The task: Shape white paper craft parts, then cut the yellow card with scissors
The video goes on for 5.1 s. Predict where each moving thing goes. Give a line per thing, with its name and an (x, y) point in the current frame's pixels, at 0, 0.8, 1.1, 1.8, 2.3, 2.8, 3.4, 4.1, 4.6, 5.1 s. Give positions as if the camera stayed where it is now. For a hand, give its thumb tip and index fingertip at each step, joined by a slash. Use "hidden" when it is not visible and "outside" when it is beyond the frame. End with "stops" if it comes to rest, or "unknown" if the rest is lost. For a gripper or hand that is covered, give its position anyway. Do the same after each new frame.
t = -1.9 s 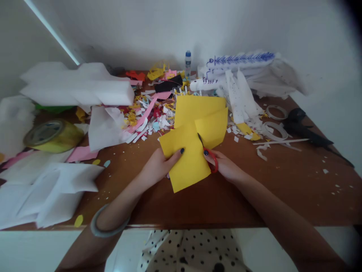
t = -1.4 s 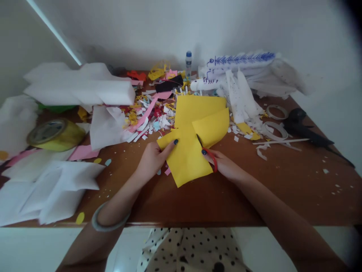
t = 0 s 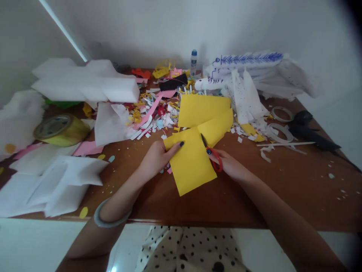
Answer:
red-handled scissors: (210, 152) (209, 151) (209, 153) (208, 151) (209, 152) (209, 152) (214, 143) (213, 142) (228, 133) (229, 135)
small yellow card rectangle: (191, 161) (188, 158) (189, 162) (192, 166) (191, 166) (190, 168) (189, 160) (189, 148) (193, 153) (196, 157)
yellow card offcut: (217, 128) (212, 129) (216, 136) (218, 140) (222, 141) stops
left hand: (182, 145)/(175, 162) (178, 144)/(174, 156) (182, 147)/(173, 161) (185, 149)/(173, 164) (184, 151)/(175, 163) (184, 151)/(172, 164) (181, 146)/(176, 159) (173, 136)/(171, 135) (178, 149)/(177, 151) (179, 153)/(175, 156)
right hand: (205, 152)/(196, 155) (206, 151)/(199, 159) (206, 152)/(206, 164) (204, 151)/(196, 155) (204, 151)/(206, 162) (204, 151)/(209, 162) (209, 144)/(205, 149) (211, 150)/(208, 145) (229, 140)/(228, 136) (230, 144)/(231, 139)

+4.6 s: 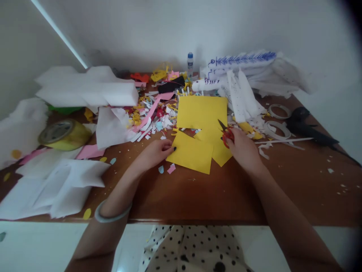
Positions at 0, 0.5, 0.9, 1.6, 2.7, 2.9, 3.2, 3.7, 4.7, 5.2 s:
red-handled scissors: (226, 132) (225, 134) (223, 133) (227, 123) (231, 129) (230, 133) (228, 130) (228, 137) stops
small yellow card rectangle: (192, 153) (194, 156) (197, 158) (194, 157) (193, 154) (191, 149) (191, 146) (191, 142) (200, 142) (198, 141)
yellow card offcut: (218, 147) (218, 147) (209, 139) (210, 132) (198, 118) stops
left hand: (176, 149)/(176, 151) (178, 153)/(175, 156) (185, 156)/(189, 146) (198, 175)/(205, 159) (177, 144)/(179, 139) (175, 139)/(175, 139) (175, 138)/(173, 139) (173, 136)/(170, 137) (169, 144)/(179, 139) (177, 141)/(173, 136)
right hand: (227, 139)/(226, 135) (228, 143)/(229, 138) (223, 142)/(225, 133) (230, 129)/(233, 120) (237, 133)/(237, 127) (237, 134)/(236, 129) (237, 131)/(233, 125) (220, 137)/(219, 129) (219, 139)/(218, 141) (216, 140)/(214, 141)

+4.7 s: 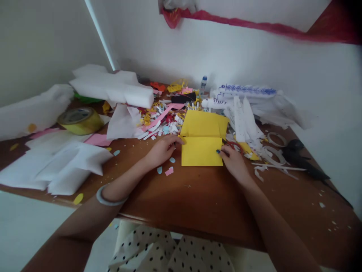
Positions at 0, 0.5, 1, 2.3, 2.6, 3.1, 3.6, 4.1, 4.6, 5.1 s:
small yellow card rectangle: (202, 151) (200, 150) (200, 145) (205, 162) (200, 156) (197, 152) stops
left hand: (174, 147)/(184, 145) (181, 146)/(178, 141) (181, 142)/(179, 144) (186, 158)/(191, 160) (186, 162)/(187, 164) (187, 161)/(187, 164) (186, 162)/(181, 159) (186, 162)/(182, 155) (189, 165)/(195, 164) (187, 169)/(194, 168)
right hand: (220, 152)/(218, 154) (217, 152)/(215, 153) (219, 150)/(219, 151) (221, 151)/(217, 150) (208, 166)/(208, 160) (206, 164)/(204, 166) (204, 162)/(205, 163) (204, 162)/(205, 164) (205, 163)/(205, 163) (201, 167)/(198, 163)

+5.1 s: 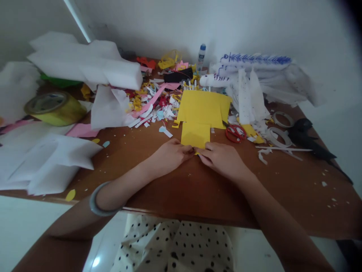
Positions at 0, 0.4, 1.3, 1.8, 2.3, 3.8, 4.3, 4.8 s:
small yellow card rectangle: (196, 137) (196, 139) (195, 137) (200, 131) (204, 132) (202, 135) (197, 164) (198, 172)
left hand: (186, 158)/(192, 156) (183, 158)/(187, 157) (184, 150)/(188, 142) (178, 133)/(178, 127) (191, 146)/(193, 138) (182, 132)/(187, 137) (187, 145)/(190, 145) (185, 148)/(188, 147)
right hand: (201, 155)/(197, 150) (207, 163)/(202, 154) (204, 152)/(207, 145) (211, 151)/(205, 151) (202, 156)/(197, 154) (197, 158)/(191, 152) (206, 147)/(202, 136) (203, 147)/(200, 148)

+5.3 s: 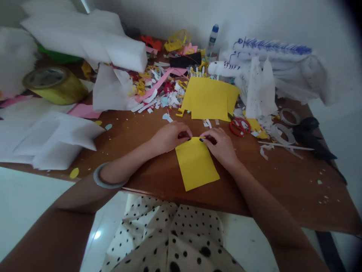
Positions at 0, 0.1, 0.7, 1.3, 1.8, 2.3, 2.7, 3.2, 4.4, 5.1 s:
red-handled scissors: (238, 125) (238, 125) (238, 125) (238, 125) (238, 125) (238, 125) (238, 125) (238, 125) (242, 119) (224, 127)
small yellow card rectangle: (197, 163) (196, 163) (196, 164) (195, 164) (202, 140) (206, 135) (208, 135) (210, 134) (179, 98) (182, 106)
left hand: (188, 139)/(191, 138) (187, 138)/(190, 138) (187, 138)/(195, 139) (187, 139)/(194, 138) (186, 127)/(184, 128) (187, 126)/(187, 127) (185, 127)/(187, 125) (185, 130)/(190, 112) (185, 120)/(189, 122) (193, 130)/(190, 133)
right hand: (204, 139)/(201, 140) (203, 139)/(201, 140) (206, 142)/(202, 144) (207, 141)/(204, 141) (209, 139)/(213, 124) (218, 132)/(220, 125) (219, 131)/(222, 124) (222, 128)/(223, 122) (241, 129)/(245, 124) (216, 129)/(217, 130)

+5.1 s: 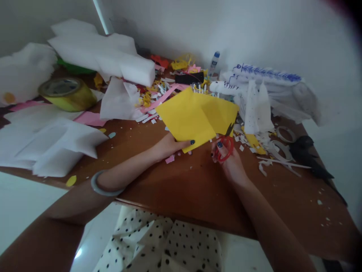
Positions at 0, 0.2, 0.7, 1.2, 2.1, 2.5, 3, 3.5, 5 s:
red-handled scissors: (226, 142) (225, 141) (226, 145) (228, 138) (219, 145) (242, 133) (246, 137) (226, 141) (223, 144)
small yellow card rectangle: (186, 119) (198, 127) (203, 150) (202, 129) (199, 134) (204, 142) (201, 146) (197, 158) (196, 160)
left hand: (195, 143)/(191, 145) (196, 146)/(193, 155) (182, 138)/(195, 134) (186, 139)/(193, 131) (189, 142)/(184, 143) (189, 143)/(187, 144) (188, 144)/(180, 151) (188, 150)/(183, 148) (180, 148)/(185, 147)
right hand: (218, 144)/(218, 144) (214, 146)/(220, 144) (219, 152)/(221, 145) (217, 145)/(220, 141) (206, 153)/(212, 148) (228, 140)/(231, 133) (230, 142)/(234, 134) (217, 145)/(220, 141) (216, 150)/(219, 144)

